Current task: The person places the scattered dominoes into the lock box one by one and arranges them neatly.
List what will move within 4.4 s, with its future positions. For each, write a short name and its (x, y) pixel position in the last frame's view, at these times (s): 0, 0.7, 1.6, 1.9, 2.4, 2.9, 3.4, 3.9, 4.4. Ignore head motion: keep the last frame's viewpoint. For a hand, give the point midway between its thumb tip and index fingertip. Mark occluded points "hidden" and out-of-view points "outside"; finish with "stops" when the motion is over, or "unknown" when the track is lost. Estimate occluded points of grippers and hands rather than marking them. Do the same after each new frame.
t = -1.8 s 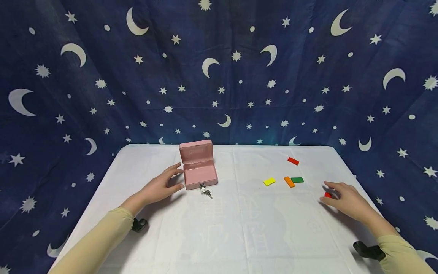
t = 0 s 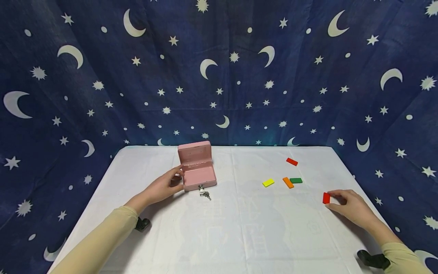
red domino: (326, 198) (327, 198) (326, 198) (326, 198) (316, 193) (290, 179) (268, 172) (245, 170) (228, 171)
right hand: (330, 202) (332, 202) (331, 201) (331, 202) (321, 196) (294, 181) (272, 175) (249, 172) (231, 172)

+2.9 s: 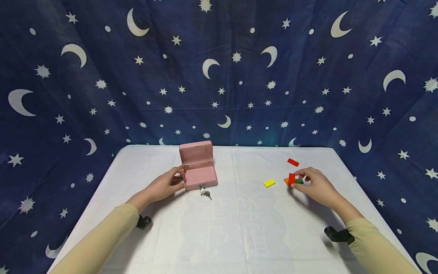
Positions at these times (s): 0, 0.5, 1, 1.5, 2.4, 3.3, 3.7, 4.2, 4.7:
red domino: (292, 180) (269, 172) (246, 170) (230, 170) (205, 171) (193, 173) (189, 176) stops
right hand: (295, 182) (273, 175) (250, 172) (232, 172) (208, 172) (195, 174) (191, 178) stops

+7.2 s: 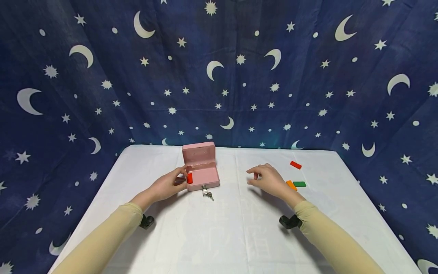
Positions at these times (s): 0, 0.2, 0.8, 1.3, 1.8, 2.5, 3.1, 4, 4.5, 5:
right hand: (249, 178) (256, 179) (278, 184) (295, 185) (307, 186) (307, 186) (310, 189) (304, 185) stops

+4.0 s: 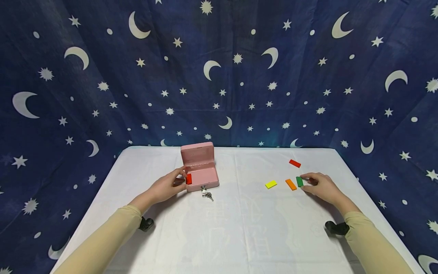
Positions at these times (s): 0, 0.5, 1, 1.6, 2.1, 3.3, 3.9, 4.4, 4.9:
green domino: (300, 182) (299, 182) (300, 181) (299, 181) (299, 181) (302, 178) (286, 169) (267, 167) (251, 167)
right hand: (303, 183) (303, 183) (303, 182) (303, 183) (303, 183) (306, 179) (291, 171) (271, 169) (253, 168)

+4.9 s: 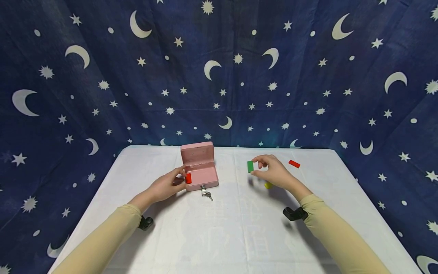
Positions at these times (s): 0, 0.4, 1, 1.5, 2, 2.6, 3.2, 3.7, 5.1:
green domino: (250, 167) (238, 167) (224, 168) (214, 169) (205, 170) (196, 171) (193, 175) stops
right hand: (253, 168) (241, 169) (227, 169) (216, 171) (207, 171) (198, 172) (195, 176) (195, 177) (197, 174)

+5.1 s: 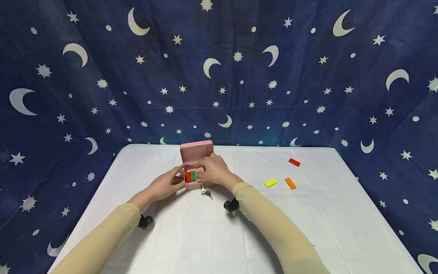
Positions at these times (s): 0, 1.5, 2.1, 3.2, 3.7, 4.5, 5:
right hand: (197, 173) (238, 171) (266, 175) (293, 184) stops

